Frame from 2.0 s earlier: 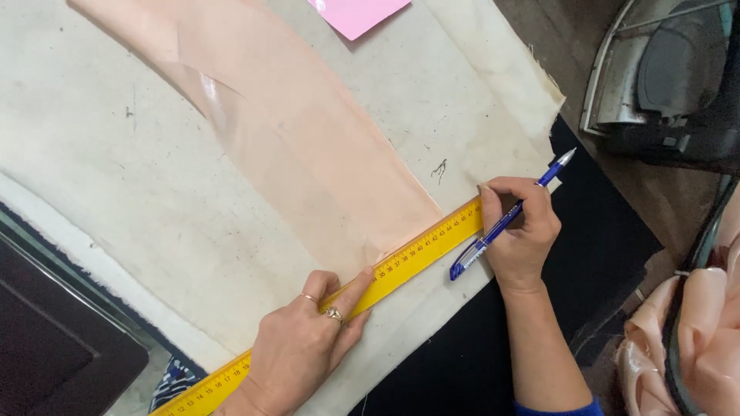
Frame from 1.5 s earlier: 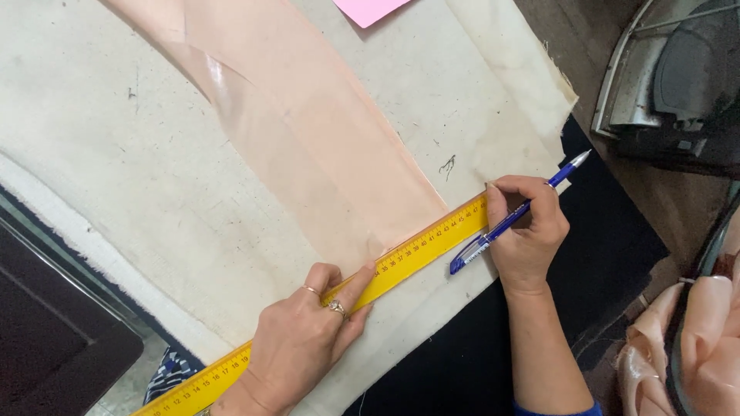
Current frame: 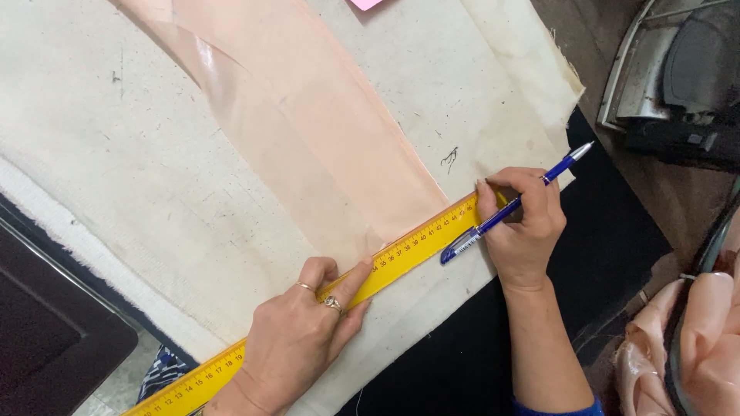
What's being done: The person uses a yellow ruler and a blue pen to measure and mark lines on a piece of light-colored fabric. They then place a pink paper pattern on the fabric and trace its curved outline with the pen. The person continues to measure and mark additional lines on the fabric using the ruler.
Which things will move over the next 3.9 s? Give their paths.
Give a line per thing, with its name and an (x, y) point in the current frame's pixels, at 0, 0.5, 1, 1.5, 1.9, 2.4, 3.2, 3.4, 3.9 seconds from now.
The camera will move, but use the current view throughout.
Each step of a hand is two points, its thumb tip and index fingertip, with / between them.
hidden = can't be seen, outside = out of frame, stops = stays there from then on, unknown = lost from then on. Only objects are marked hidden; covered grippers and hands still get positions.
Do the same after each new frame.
yellow ruler: (330, 299) (326, 299) (327, 299) (328, 297) (297, 321) (298, 322) (292, 319) stops
blue pen: (515, 205) (513, 204) (514, 203) (514, 203) (513, 203) (558, 214) (519, 208) (503, 210) (496, 210)
left hand: (366, 306)/(366, 261) (365, 296)/(368, 262) (361, 299)/(370, 260) (365, 297)/(369, 263) (431, 298)/(427, 279) (425, 286)/(455, 253) (446, 277)/(450, 254) (434, 281)/(447, 273) (446, 284)/(447, 278)
right hand: (480, 182)/(492, 179) (483, 181)/(491, 182) (483, 181)/(492, 181) (483, 181)/(492, 181) (483, 181)/(493, 180) (541, 177)/(552, 158) (442, 222)/(438, 219) (429, 226)/(423, 228) (426, 226)/(420, 231)

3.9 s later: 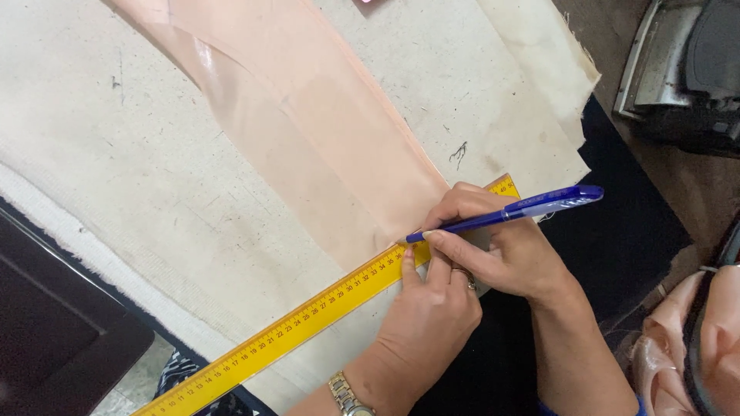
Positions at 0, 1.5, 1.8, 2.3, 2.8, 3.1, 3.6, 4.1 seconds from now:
blue pen: (504, 215) (512, 196) (516, 190) (510, 194) (510, 197) (515, 202) (525, 196) (556, 179)
left hand: (454, 287)/(455, 280) (445, 284)/(459, 272) (442, 285)/(460, 268) (435, 290)/(458, 271) (453, 283)/(458, 271) (442, 286)/(462, 271) (458, 281)/(464, 259) (432, 283)/(460, 263)
right hand: (431, 232)/(425, 237) (436, 212)/(436, 223) (440, 208)/(443, 218) (437, 212)/(440, 223) (434, 213)/(437, 223) (438, 216)/(439, 222) (447, 210)/(449, 217) (473, 186)/(478, 202)

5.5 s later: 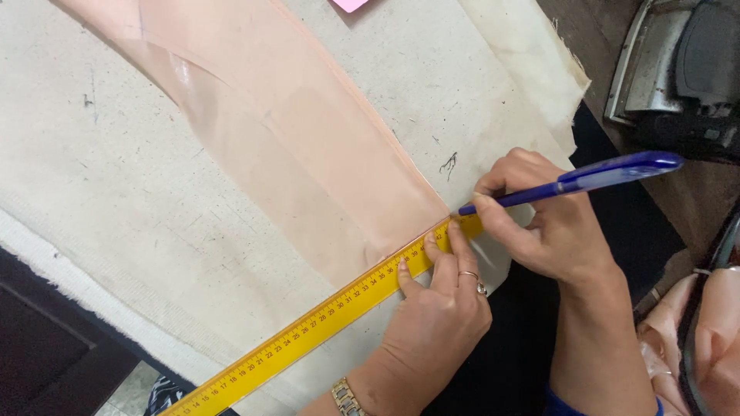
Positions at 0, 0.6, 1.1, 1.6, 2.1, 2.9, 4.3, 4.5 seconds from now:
yellow ruler: (297, 342) (296, 340) (295, 343) (300, 337) (310, 332) (239, 331) (217, 236) (217, 236)
blue pen: (563, 186) (550, 190) (556, 192) (588, 215) (518, 260) outside (434, 262) (339, 224)
left hand: (443, 279)/(461, 258) (444, 279)/(463, 251) (443, 282)/(459, 261) (442, 279)/(457, 255) (224, 384)/(197, 368) (112, 285)/(30, 285) outside outside
right hand: (478, 195)/(485, 208) (467, 198)/(473, 214) (472, 200)/(478, 212) (492, 195)/(488, 199) (493, 224)/(471, 207) outside/(281, 365) (431, 189)/(435, 172) (332, 156)/(341, 128)

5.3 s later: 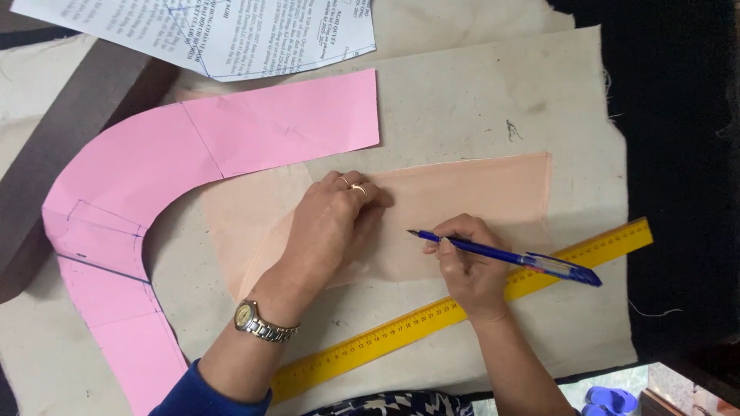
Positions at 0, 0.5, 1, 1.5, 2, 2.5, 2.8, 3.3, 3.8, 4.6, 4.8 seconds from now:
blue pen: (505, 257) (519, 245) (516, 240) (500, 252) (499, 251) (499, 249) (500, 248) (570, 196) (548, 180) outside (734, 238)
sheer peach fabric piece: (395, 222) (395, 222) (395, 222) (395, 222) (395, 222) (395, 222) (395, 222) (395, 222) (366, 243) (475, 161) (499, 125)
left hand: (374, 212)/(379, 207) (371, 217)/(382, 203) (375, 218)/(382, 202) (387, 227)/(385, 202) (388, 225)/(384, 201) (388, 225)/(384, 200) (388, 226)/(385, 201) (296, 250)/(303, 226) (230, 303)/(233, 289) (326, 156)/(327, 183) (340, 163)/(338, 187)
right hand: (440, 238)/(437, 235) (470, 252)/(469, 260) (472, 243)/(466, 249) (433, 237)/(432, 232) (432, 235)/(431, 230) (431, 235)/(431, 231) (433, 236)/(431, 235) (539, 159)/(524, 148) (506, 180)/(515, 171) outside (671, 203)/(684, 194)

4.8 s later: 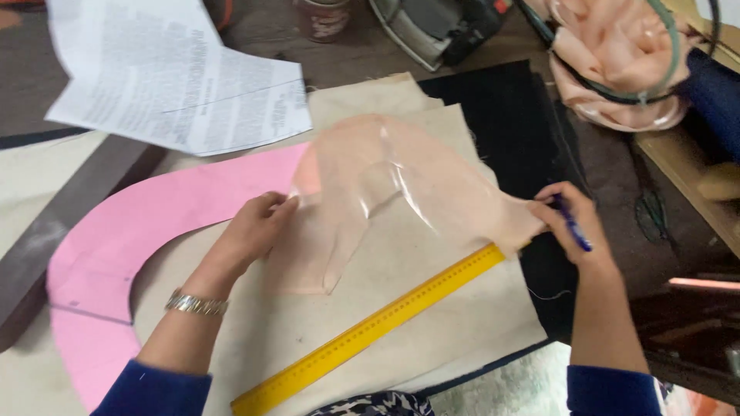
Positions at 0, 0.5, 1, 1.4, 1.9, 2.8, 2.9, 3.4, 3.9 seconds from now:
blue pen: (571, 224) (576, 232) (585, 259) (469, 223) (357, 229) (307, 339) (321, 353) (460, 233) (473, 130)
sheer peach fabric piece: (393, 162) (394, 167) (386, 196) (372, 195) stops
curved pink paper pattern: (110, 237) (110, 237) (110, 237) (110, 237) (108, 256) (214, 282) (243, 277) (279, 179) (314, 179)
left hand: (296, 198)/(296, 218) (283, 252)/(282, 238) (258, 299)/(261, 278) (182, 242)/(174, 216) (184, 220)/(174, 179) (216, 195)/(252, 181) (246, 186)/(278, 182) (289, 132)/(296, 122) (248, 288)/(253, 270)
right hand: (531, 207)/(537, 201) (539, 217)/(544, 210) (551, 238)/(554, 236) (443, 194)/(436, 192) (338, 219)/(327, 207) (249, 365)/(235, 318) (258, 386)/(260, 341) (406, 236)/(389, 229) (441, 112)/(434, 106)

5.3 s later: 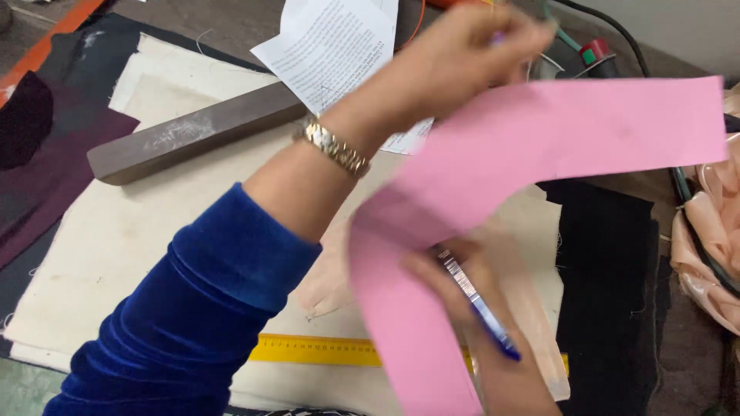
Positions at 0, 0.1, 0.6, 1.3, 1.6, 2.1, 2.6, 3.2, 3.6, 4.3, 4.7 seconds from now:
blue pen: (475, 300) (512, 271) (509, 237) (516, 218) (543, 235) (514, 253) (545, 222) (516, 190) (489, 165) (509, 183) (516, 194)
curved pink paper pattern: (410, 208) (468, 173) (483, 151) (450, 143) (451, 150) (429, 175) (423, 181) (433, 181) (433, 183) (434, 185) (443, 193)
left hand: (555, 28)/(512, 76) (487, 25)/(504, 44) (370, 264)/(370, 254) (331, 242)/(332, 228) (319, 235)/(321, 230) (305, 253)/(300, 247) (303, 254)/(297, 259) stops
right hand: (404, 260)/(408, 245) (459, 215)/(471, 220) (485, 182)/(479, 191) (487, 172)/(484, 177) (503, 169)/(504, 172) (474, 208)/(474, 218) (519, 199)/(531, 200) (498, 177)/(506, 174) (467, 166)/(477, 160) (486, 186)/(498, 177) (501, 199)/(513, 189)

